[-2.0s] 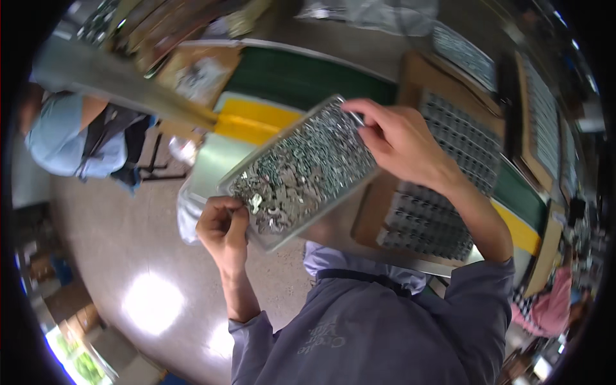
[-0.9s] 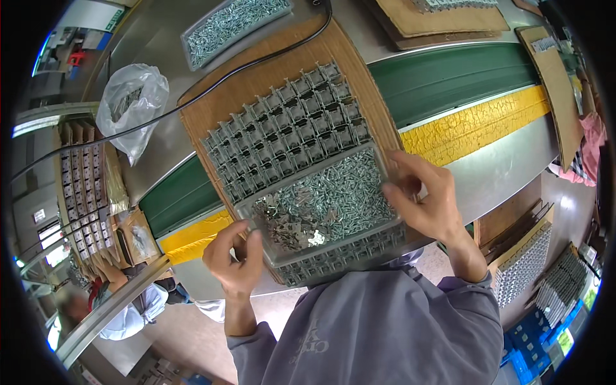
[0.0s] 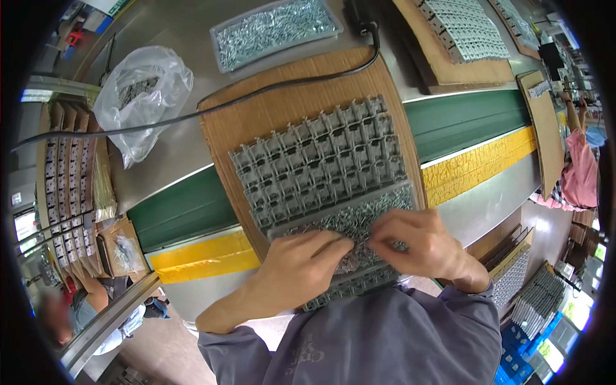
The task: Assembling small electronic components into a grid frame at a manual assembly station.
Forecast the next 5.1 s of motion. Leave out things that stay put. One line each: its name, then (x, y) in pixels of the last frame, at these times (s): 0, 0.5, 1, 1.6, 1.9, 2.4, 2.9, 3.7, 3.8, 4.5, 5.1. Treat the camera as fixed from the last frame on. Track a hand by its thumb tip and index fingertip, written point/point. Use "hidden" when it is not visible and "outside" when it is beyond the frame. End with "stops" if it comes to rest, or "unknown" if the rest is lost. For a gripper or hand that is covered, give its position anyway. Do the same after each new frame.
small shiny metal plate with pin: hidden hidden (353, 215) (366, 138) (370, 103) (372, 106) stops
small shiny metal plate with pin: hidden hidden hidden hidden hidden hidden hidden (360, 238) (360, 235) (371, 249) (357, 112)
left hand: (340, 253)/(347, 243) (346, 243)/(354, 232) (352, 224)/(352, 214) (351, 180)/(350, 171) (366, 93)/(360, 95) (365, 104)/(359, 98) (339, 256)/(335, 248) (350, 244)/(351, 237) (350, 243)/(352, 236) (362, 252)/(363, 246) (351, 109)/(344, 108)
right hand: (374, 243)/(380, 238) (376, 236)/(374, 230) (369, 230)/(356, 221) (385, 229)/(385, 225) (404, 175)/(410, 129) (376, 171)/(379, 120) (371, 242)/(366, 234) (379, 242)/(373, 237) (380, 242)/(374, 236) (378, 246)/(374, 226) (372, 246)/(375, 241)

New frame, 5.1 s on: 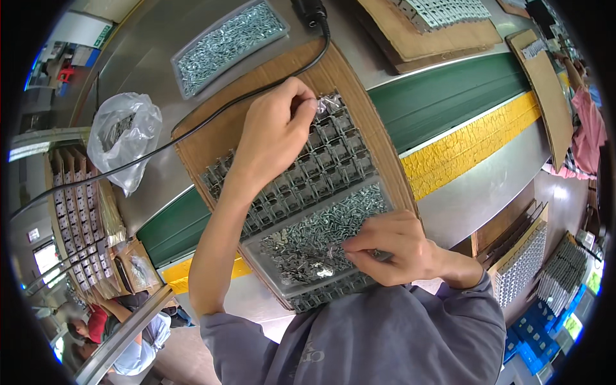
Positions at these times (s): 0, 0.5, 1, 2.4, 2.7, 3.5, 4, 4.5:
left hand: (312, 104)/(307, 104) (318, 145)/(313, 134) (325, 264)/(319, 267) (287, 100)/(285, 102) (300, 115)/(293, 115) (324, 237)/(330, 220) (312, 262)/(310, 259) (311, 260)/(319, 247)
right hand: (351, 249)/(350, 245) (358, 235)/(349, 226) (358, 244)/(353, 240) (359, 246)/(352, 239) (358, 247)/(353, 235) (355, 240)/(347, 233) (354, 247)/(328, 238) (353, 248)/(325, 233)

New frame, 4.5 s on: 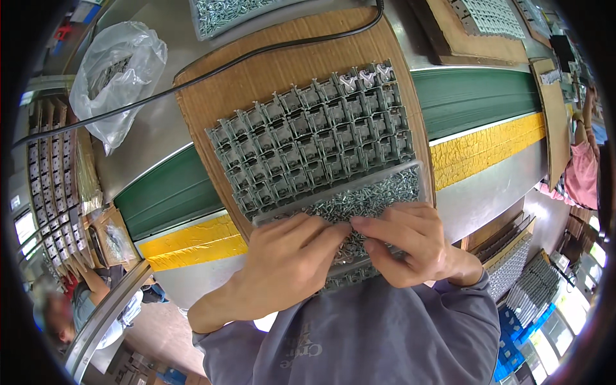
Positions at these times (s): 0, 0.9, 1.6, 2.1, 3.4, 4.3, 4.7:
small shiny metal plate with pin: hidden (348, 244) (321, 102) (329, 90) stops
small shiny metal plate with pin: hidden hidden hidden hidden hidden (362, 247) (283, 56)
left hand: (328, 244)/(342, 230) (337, 246)/(336, 237) (308, 116)/(306, 114) (320, 82)/(312, 82) (335, 247)/(325, 250) (346, 250)/(352, 248) (279, 76)/(278, 76)
right hand: (377, 234)/(358, 216) (366, 242)/(344, 224) (379, 235)/(376, 223) (379, 224)/(374, 212) (375, 231)/(359, 215) (369, 244)/(357, 225) (373, 246)/(373, 242)

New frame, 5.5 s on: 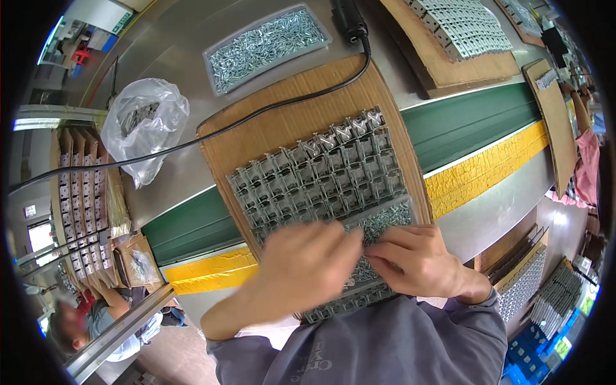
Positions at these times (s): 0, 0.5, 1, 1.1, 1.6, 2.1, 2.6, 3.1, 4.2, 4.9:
small shiny metal plate with pin: hidden hidden hidden hidden (360, 269) (357, 274) (298, 153) hidden (297, 154) (297, 154)
left hand: (340, 237)/(343, 229) (339, 273)/(336, 267) (344, 277)/(350, 267) (348, 273)/(352, 263) (351, 276)/(349, 271) (349, 278)/(350, 272) (290, 151)/(288, 147) (293, 149)/(290, 144) (335, 272)/(328, 270) (341, 252)/(348, 243)
right hand: (375, 258)/(372, 251) (371, 266)/(372, 263) (375, 262)/(365, 254) (376, 261)/(365, 251) (371, 272)/(361, 262) (363, 278)/(364, 268) (364, 272)/(359, 265) (376, 257)/(372, 249) (376, 249)/(371, 247) (367, 255)/(344, 238)

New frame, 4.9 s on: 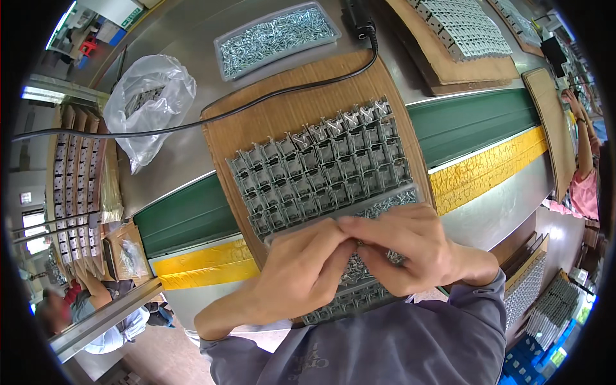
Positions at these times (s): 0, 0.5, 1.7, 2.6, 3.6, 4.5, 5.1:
small shiny metal plate with pin: hidden (347, 239) (290, 146) stops
small shiny metal plate with pin: hidden hidden hidden hidden hidden (347, 238) (273, 153)
left hand: (345, 244)/(354, 233) (334, 241)/(335, 231) (283, 143)/(278, 141) (340, 277)/(347, 267) (345, 259)/(352, 250) (337, 239)/(341, 226) (266, 148)/(263, 146)
right hand: (373, 247)/(350, 224) (361, 240)/(356, 230) (377, 263)/(363, 252) (378, 242)/(362, 234) (365, 247)/(345, 218) (358, 236)/(360, 231) (362, 249)/(359, 240)

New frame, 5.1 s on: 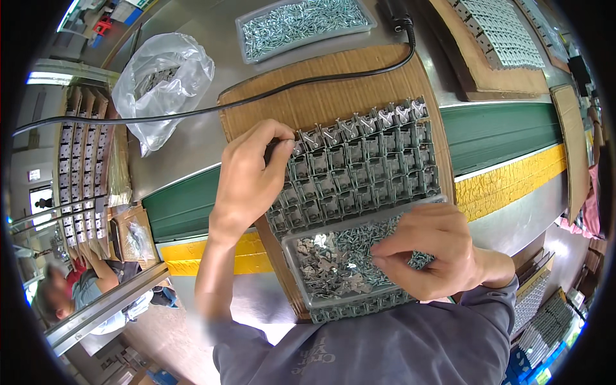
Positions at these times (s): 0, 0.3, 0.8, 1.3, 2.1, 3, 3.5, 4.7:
small shiny metal plate with pin: hidden hidden hidden hidden (363, 266) (279, 151) stops
left hand: (287, 141)/(284, 138) (290, 141)/(291, 134) (293, 144)/(288, 135) (328, 269)/(337, 253) (352, 275)/(352, 268) (270, 147)/(269, 143) (306, 232)/(314, 226) (358, 274)/(365, 271)
right hand: (382, 259)/(381, 251) (392, 260)/(385, 253) (396, 260)/(389, 257) (399, 256)/(386, 249) (377, 271)/(372, 255) (385, 257)/(376, 253) (391, 264)/(384, 256) (386, 257)/(362, 239)

